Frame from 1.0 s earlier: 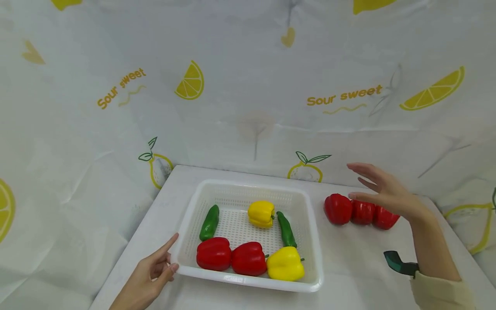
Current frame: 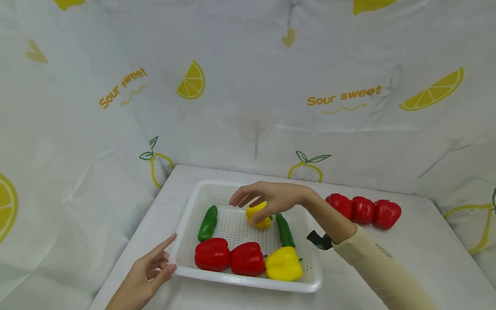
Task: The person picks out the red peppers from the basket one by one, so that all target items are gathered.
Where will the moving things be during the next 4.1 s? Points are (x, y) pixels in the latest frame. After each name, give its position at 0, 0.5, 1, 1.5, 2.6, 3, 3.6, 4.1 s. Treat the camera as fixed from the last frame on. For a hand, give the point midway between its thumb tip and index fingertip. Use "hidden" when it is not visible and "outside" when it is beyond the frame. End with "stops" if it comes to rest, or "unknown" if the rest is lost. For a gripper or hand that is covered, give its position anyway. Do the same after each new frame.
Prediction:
red bell pepper: (246, 259) (246, 259) (247, 260) (247, 261) (251, 247) (263, 232) (291, 210) (318, 210)
right hand: (246, 216) (244, 251) (249, 258) (250, 261) (251, 246) (263, 232) (302, 210) (328, 204)

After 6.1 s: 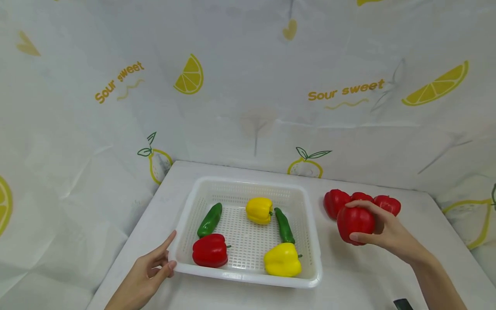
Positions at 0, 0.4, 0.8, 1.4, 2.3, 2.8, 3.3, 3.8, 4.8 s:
red bell pepper: (356, 224) (351, 234) (347, 239) (346, 237) (345, 232) stops
right hand: (357, 221) (350, 231) (347, 238) (351, 236) (357, 221) (342, 204) (296, 203) (254, 209) (212, 247)

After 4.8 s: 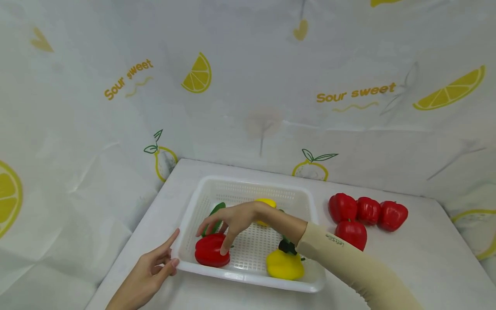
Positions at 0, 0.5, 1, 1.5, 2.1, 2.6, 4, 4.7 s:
red bell pepper: (212, 250) (222, 253) (229, 255) (241, 224) (276, 210) (340, 210) (388, 237) (381, 242)
right hand: (215, 246) (218, 255) (228, 258) (244, 228) (284, 211) (353, 211) (398, 228) (389, 233)

